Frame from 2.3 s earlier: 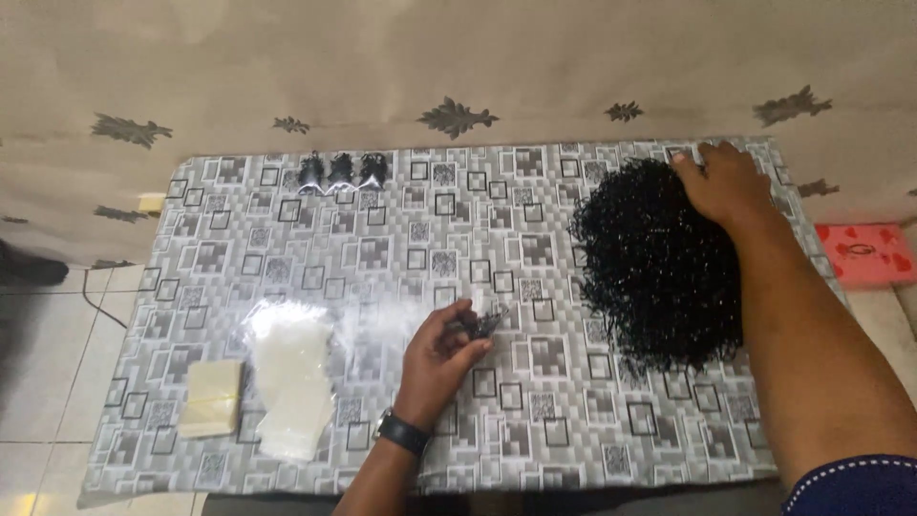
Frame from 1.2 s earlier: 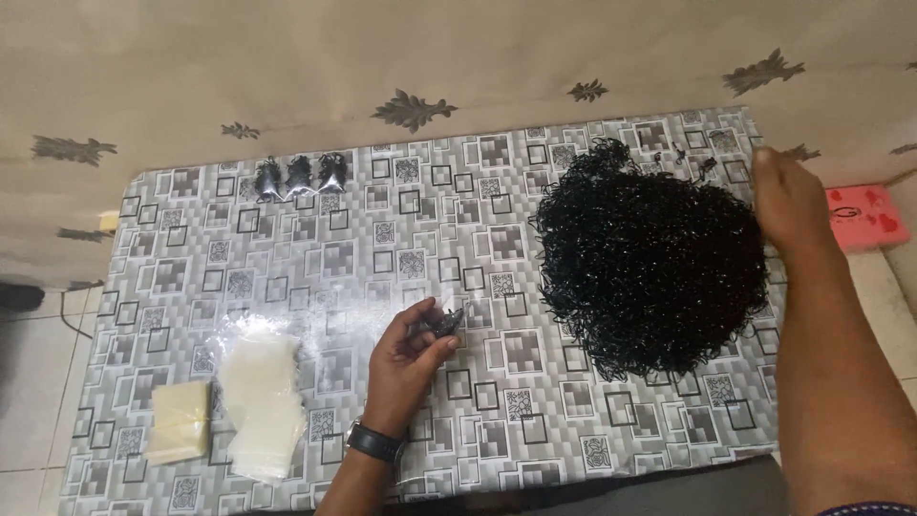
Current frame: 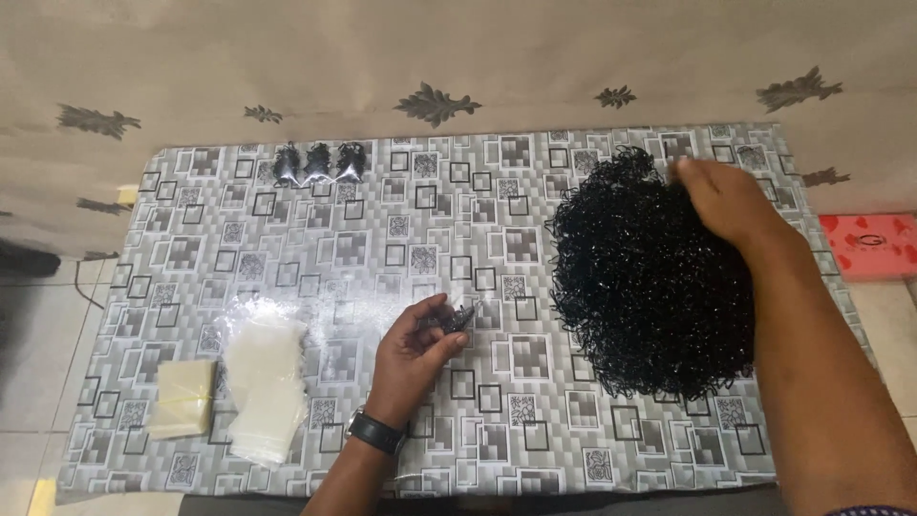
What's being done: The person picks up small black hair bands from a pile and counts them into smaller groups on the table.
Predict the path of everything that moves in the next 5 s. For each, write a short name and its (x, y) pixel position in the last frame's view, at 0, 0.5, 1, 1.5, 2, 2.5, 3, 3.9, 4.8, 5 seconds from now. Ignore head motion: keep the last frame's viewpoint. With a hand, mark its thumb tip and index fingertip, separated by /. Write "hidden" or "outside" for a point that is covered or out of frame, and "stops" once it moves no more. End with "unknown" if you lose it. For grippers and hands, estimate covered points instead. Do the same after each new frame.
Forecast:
small bunch of black hair bands: (450, 318) (453, 318) (451, 321) (451, 318) (451, 321) (453, 327) (455, 331) (458, 337) (470, 344) (467, 340)
left hand: (461, 340)/(446, 298) (462, 341)/(442, 299) (461, 342)/(441, 302) (462, 339)/(446, 298) (464, 343)/(443, 300) (465, 348)/(445, 304) (465, 354)/(444, 310) (472, 358)/(450, 309) (485, 368)/(464, 315) (483, 363)/(460, 312)
right hand: (685, 161)/(667, 173) (617, 162)/(624, 161) (594, 167)/(605, 155) (706, 194)/(701, 184) (755, 275)/(738, 244) (567, 378)/(594, 339) (676, 344)/(695, 336) (648, 336)/(649, 329) (495, 332)/(490, 323) (502, 329)/(487, 319)

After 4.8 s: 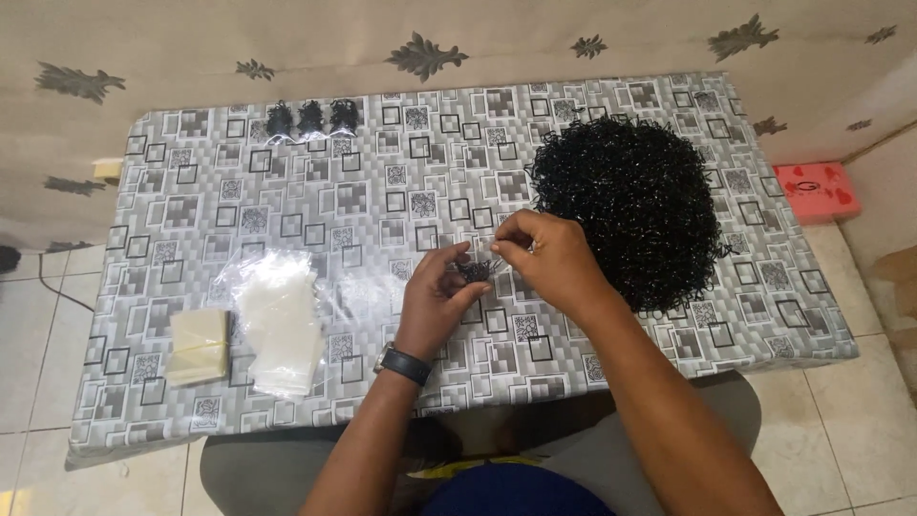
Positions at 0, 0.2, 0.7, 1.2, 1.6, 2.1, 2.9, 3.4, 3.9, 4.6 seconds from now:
small bunch of black hair bands: (474, 268) (471, 266) (468, 262) (471, 262) (473, 267) (475, 267) (473, 266) (459, 262) (459, 263) (444, 254)
single black hair band: hidden hidden hidden hidden (529, 230) (491, 243) (484, 233) hidden hidden hidden
left hand: (490, 288)/(467, 243) (488, 284)/(463, 241) (482, 279)/(456, 238) (481, 281)/(456, 239) (488, 286)/(462, 241) (488, 287)/(465, 242) (482, 289)/(465, 249) (474, 282)/(455, 243) (469, 278)/(457, 258) (456, 268)/(448, 246)
right hand: (499, 248)/(494, 240) (506, 242)/(492, 234) (511, 254)/(511, 228) (575, 238)/(583, 227) (543, 240)/(545, 230) (501, 253)/(496, 240) (500, 232)/(485, 224) (500, 267)/(487, 257) (534, 259)/(530, 257) (523, 268)/(520, 253)

